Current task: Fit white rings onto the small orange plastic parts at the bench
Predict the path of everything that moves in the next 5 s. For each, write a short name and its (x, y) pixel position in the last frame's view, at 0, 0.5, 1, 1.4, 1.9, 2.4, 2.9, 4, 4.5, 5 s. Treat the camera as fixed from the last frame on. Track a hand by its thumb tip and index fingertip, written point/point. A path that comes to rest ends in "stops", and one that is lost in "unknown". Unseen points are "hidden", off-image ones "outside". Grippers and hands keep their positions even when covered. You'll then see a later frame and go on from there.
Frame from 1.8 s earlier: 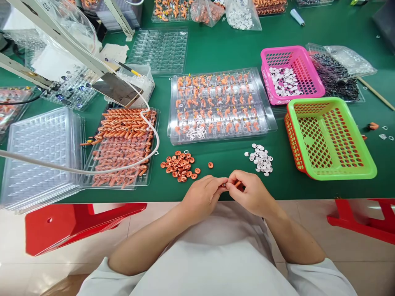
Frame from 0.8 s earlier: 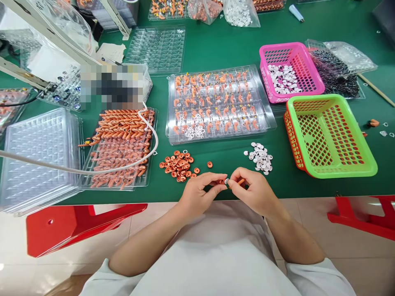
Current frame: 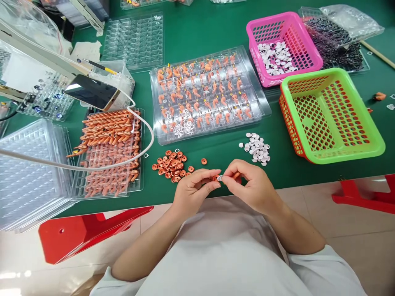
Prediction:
left hand: (220, 184)/(221, 173) (219, 182)/(225, 173) (219, 181)/(221, 176) (220, 182)/(222, 177) (222, 182)/(222, 177) (221, 184)/(222, 180) (221, 189)/(221, 186) (219, 186)/(222, 185) (218, 185)/(224, 186) (220, 181)/(224, 180)
right hand: (225, 177)/(227, 183) (225, 178)/(228, 184) (224, 178)/(226, 184) (223, 179)/(226, 185) (223, 179)/(227, 185) (223, 180)/(228, 185) (220, 183)/(223, 188) (223, 176)/(222, 172) (223, 178)/(222, 174) (226, 177)/(227, 176)

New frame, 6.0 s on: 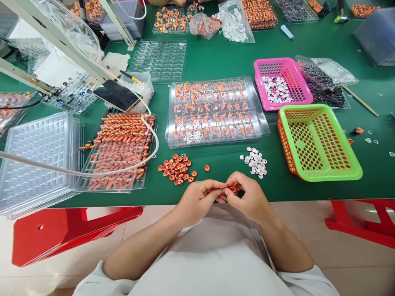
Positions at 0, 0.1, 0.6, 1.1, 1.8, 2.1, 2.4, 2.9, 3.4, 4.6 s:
small orange plastic part with white ring: (231, 189) (232, 189) (227, 186) (229, 178) (230, 181) (228, 180) (226, 184) (227, 185) (232, 183) (232, 183)
left hand: (227, 191)/(231, 190) (227, 192)/(231, 190) (225, 185)/(225, 185) (225, 178)/(227, 179) (226, 185)/(227, 178) (226, 189)/(228, 173) (227, 188)/(230, 178) (226, 187)/(232, 186) (229, 183)/(236, 177) (232, 184)/(235, 180)
right hand: (227, 190)/(228, 190) (228, 190)/(229, 190) (235, 191)/(230, 177) (230, 192)/(229, 186) (237, 185)/(231, 181) (238, 187)/(233, 185) (235, 188)/(232, 184) (236, 187)/(233, 185) (236, 187)/(235, 184) (238, 187)/(237, 186)

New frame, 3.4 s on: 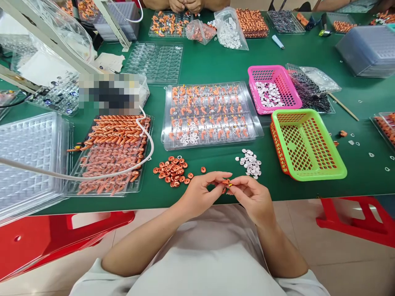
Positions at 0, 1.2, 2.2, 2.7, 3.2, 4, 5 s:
small orange plastic part with white ring: (228, 184) (228, 184) (227, 187) (223, 187) (223, 187) (221, 181) (226, 175)
left hand: (225, 184)/(232, 178) (228, 185)/(231, 181) (226, 188)/(231, 183) (223, 186)/(228, 183) (221, 187)/(227, 184) (220, 180)/(223, 178) (225, 174)/(228, 171)
right hand: (232, 187)/(231, 185) (234, 188)/(233, 187) (230, 185)/(230, 187) (227, 186)/(228, 189) (226, 186)/(227, 190) (229, 182)/(227, 183) (228, 182)/(229, 177)

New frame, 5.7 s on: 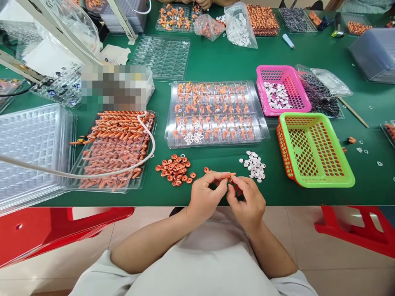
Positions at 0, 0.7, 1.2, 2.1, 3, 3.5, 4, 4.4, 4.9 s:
small orange plastic part with white ring: (230, 179) (228, 180) (229, 188) (229, 192) (228, 191) (226, 190) stops
left hand: (226, 180)/(231, 175) (224, 184)/(233, 178) (227, 190)/(229, 189) (225, 194)/(230, 193) (222, 193)/(228, 192) (219, 192)/(227, 190) (217, 194)/(228, 191) stops
right hand: (232, 186)/(231, 178) (232, 187)/(228, 177) (234, 192)/(228, 184) (234, 195)/(228, 188) (232, 195)/(226, 186) (229, 196)/(224, 185) (228, 195)/(223, 187) stops

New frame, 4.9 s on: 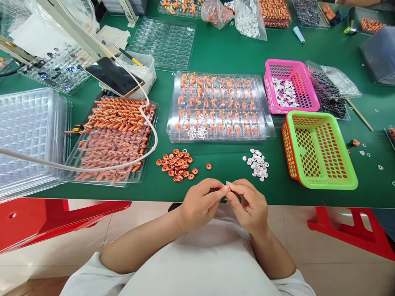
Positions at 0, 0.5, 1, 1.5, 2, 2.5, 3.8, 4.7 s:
small orange plastic part with white ring: (228, 189) (229, 185) (226, 184) (227, 183) (231, 187) (231, 188) (227, 181) (226, 182)
left hand: (219, 194)/(232, 190) (226, 186)/(232, 184) (229, 182)/(227, 182) (230, 187)/(226, 183) (231, 195)/(232, 192) (229, 194)/(230, 190) (228, 183)/(224, 185) (225, 182)/(221, 185)
right hand: (230, 194)/(226, 186) (234, 190)/(228, 180) (233, 190)/(226, 177) (234, 190)/(226, 180) (234, 193)/(232, 187) (234, 193)/(234, 188) (232, 191)/(228, 186) (228, 188)/(228, 181)

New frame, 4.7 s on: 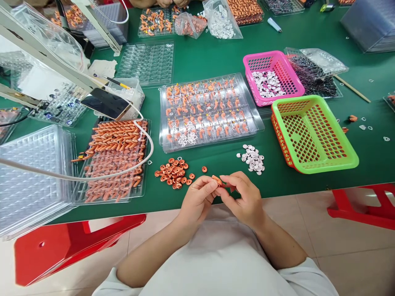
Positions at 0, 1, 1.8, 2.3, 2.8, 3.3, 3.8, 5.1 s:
small orange plastic part with white ring: (218, 182) (219, 182) (225, 180) (227, 185) (227, 186) (226, 189) stops
left hand: (217, 182)/(215, 186) (217, 181)/(217, 185) (226, 186)/(226, 181) (225, 187)/(229, 183) (224, 191)/(226, 188) (223, 195)/(229, 189) (222, 194)/(225, 191) (218, 197)/(227, 192)
right hand: (222, 187)/(220, 180) (223, 189)/(218, 175) (231, 185)/(224, 176) (231, 183)/(229, 179) (232, 190)/(227, 182) (231, 195)/(225, 186) stops

